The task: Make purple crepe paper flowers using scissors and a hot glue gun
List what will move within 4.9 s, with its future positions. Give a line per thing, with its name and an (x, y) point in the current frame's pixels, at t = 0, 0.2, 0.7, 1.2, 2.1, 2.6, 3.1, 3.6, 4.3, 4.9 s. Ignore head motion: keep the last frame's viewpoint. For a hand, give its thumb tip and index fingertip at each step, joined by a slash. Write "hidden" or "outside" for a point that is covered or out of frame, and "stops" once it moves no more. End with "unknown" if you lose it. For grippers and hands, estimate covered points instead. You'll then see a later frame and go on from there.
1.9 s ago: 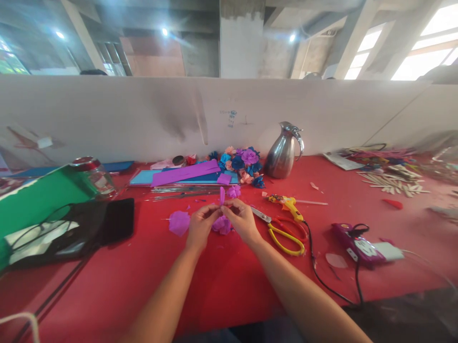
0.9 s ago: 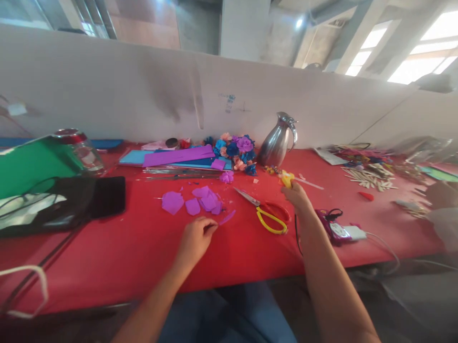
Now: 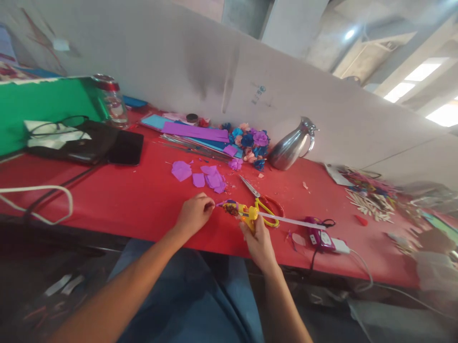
purple crepe paper flower bud on stem: (223, 203) (223, 203) (222, 203) (222, 203) (222, 203) (223, 203) (216, 181) (208, 142) (210, 152) (210, 153)
yellow hot glue gun: (247, 213) (244, 214) (243, 212) (243, 212) (244, 210) (266, 192) (282, 179) stops
left hand: (210, 206)/(214, 208) (210, 206)/(214, 209) (211, 206)/(214, 207) (210, 206)/(214, 208) (211, 206)/(213, 208) (209, 207)/(212, 209) (207, 186)/(208, 186) (207, 156)/(205, 155) (207, 163)/(205, 161) (207, 163)/(205, 161)

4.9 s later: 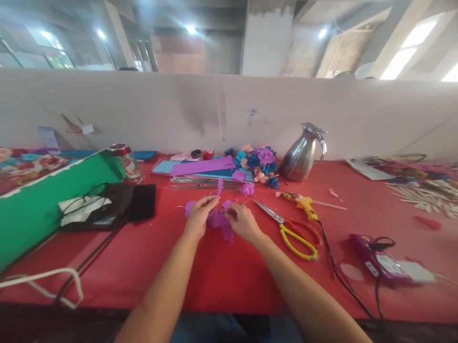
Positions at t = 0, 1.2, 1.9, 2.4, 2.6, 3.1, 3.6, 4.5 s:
purple crepe paper flower bud on stem: (220, 188) (235, 194) (236, 196) (235, 195) (231, 191) (222, 191) (215, 188) (175, 181)
purple crepe paper petal: hidden hidden hidden hidden hidden hidden (230, 206) (240, 195)
left hand: (219, 200)/(217, 197) (230, 205)/(230, 205) (231, 206)/(231, 205) (230, 206)/(230, 204) (227, 204)/(227, 202) (224, 202)/(221, 201) (220, 200)/(216, 199) (186, 189)/(181, 190)
right hand: (229, 216)/(224, 216) (234, 203)/(230, 205) (234, 204)/(232, 204) (233, 204)/(233, 202) (237, 202)/(235, 204) (232, 220)/(227, 216) (235, 207)/(230, 206) (241, 197)/(242, 197)

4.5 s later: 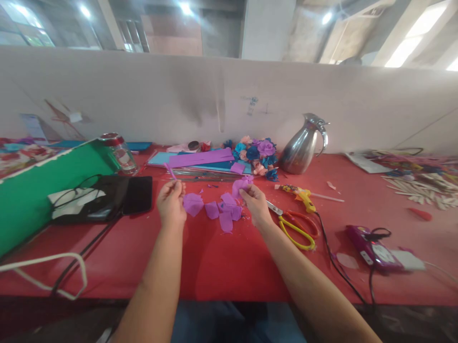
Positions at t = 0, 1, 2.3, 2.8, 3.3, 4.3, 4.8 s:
purple crepe paper flower bud on stem: (171, 173) (179, 186) (183, 186) (181, 185) (173, 184) (196, 177) (196, 178)
left hand: (184, 182)/(178, 182) (184, 200)/(181, 200) (186, 200)/(183, 200) (187, 198)/(183, 198) (181, 196)/(177, 197) (195, 187)/(192, 189) (194, 188)/(192, 190)
right hand: (241, 190)/(241, 190) (201, 218)/(191, 216) (212, 202)/(210, 204) (214, 204)/(209, 205) (201, 214)/(203, 215) (187, 220)/(195, 213) (186, 224)/(193, 212)

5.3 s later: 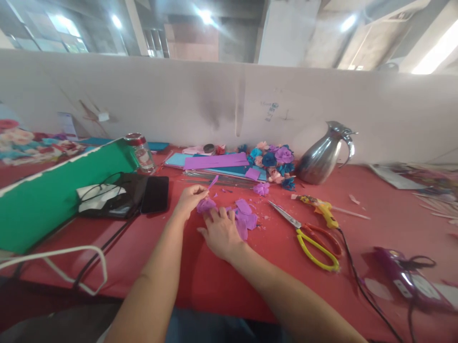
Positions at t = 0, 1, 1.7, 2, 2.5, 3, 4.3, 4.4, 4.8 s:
purple crepe paper flower bud on stem: (213, 182) (212, 182) (244, 182) (229, 188) (226, 192) (228, 193) (230, 192) (231, 192) (178, 194)
purple crepe paper petal: hidden hidden (256, 202) (255, 203) (252, 205) (255, 201) (258, 209) (257, 210) (214, 180)
left hand: (211, 192)/(208, 193) (212, 196)/(210, 195) (255, 197)/(253, 197) (257, 203)/(251, 203) (256, 206)/(252, 203) (257, 205)/(252, 205) (257, 206)/(249, 207) (256, 206)/(248, 206) (218, 185)/(210, 186)
right hand: (198, 229)/(203, 218) (249, 233)/(244, 228) (265, 207)/(266, 208) (273, 199)/(271, 199) (265, 201)/(262, 204) (261, 205)/(262, 206) (293, 192)/(291, 191) (311, 189)/(309, 189) (349, 192)/(348, 188)

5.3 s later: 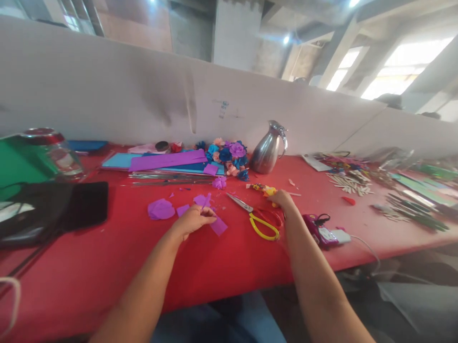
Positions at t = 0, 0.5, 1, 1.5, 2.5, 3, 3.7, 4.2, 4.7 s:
purple crepe paper flower bud on stem: (206, 202) (211, 203) (215, 202) (217, 204) (218, 205) (208, 201) (198, 185) (205, 187) (207, 185)
yellow hot glue gun: (266, 192) (260, 196) (250, 228) (243, 232) (248, 226) (258, 209) (267, 193) stops
purple crepe paper petal: (218, 226) (217, 229) (219, 231) (218, 230) (218, 230) (216, 222) (218, 185) stops
left hand: (218, 221)/(216, 219) (216, 224)/(216, 224) (216, 226)/(216, 225) (216, 227)/(216, 226) (215, 231)/(213, 225) (213, 220)/(212, 214) (206, 199)/(204, 200) (208, 195)/(211, 203) (211, 198)/(211, 201)

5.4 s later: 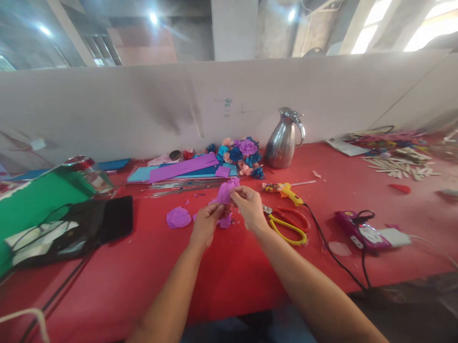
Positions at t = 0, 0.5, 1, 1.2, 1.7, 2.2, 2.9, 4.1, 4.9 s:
purple crepe paper flower bud on stem: (223, 195) (222, 196) (221, 196) (222, 195) (224, 195) (223, 194) (223, 194) (222, 193) (213, 192)
purple crepe paper petal: (226, 192) (225, 193) (224, 193) (224, 193) (225, 193) (224, 192) (224, 191) (223, 191) (213, 190)
left hand: (227, 205)/(229, 206) (227, 205)/(228, 206) (226, 206)/(227, 209) (226, 206)/(228, 208) (226, 207)/(229, 210) (218, 205)/(217, 204) (220, 203)/(221, 205) (222, 204)/(222, 201) (219, 204)/(215, 201)
right hand: (231, 192)/(230, 194) (229, 192)/(230, 194) (229, 195)/(228, 194) (226, 199)/(227, 193) (225, 200)/(226, 194) (224, 200)/(225, 192) (226, 197)/(226, 197) (223, 200)/(222, 203) (217, 210)/(216, 207)

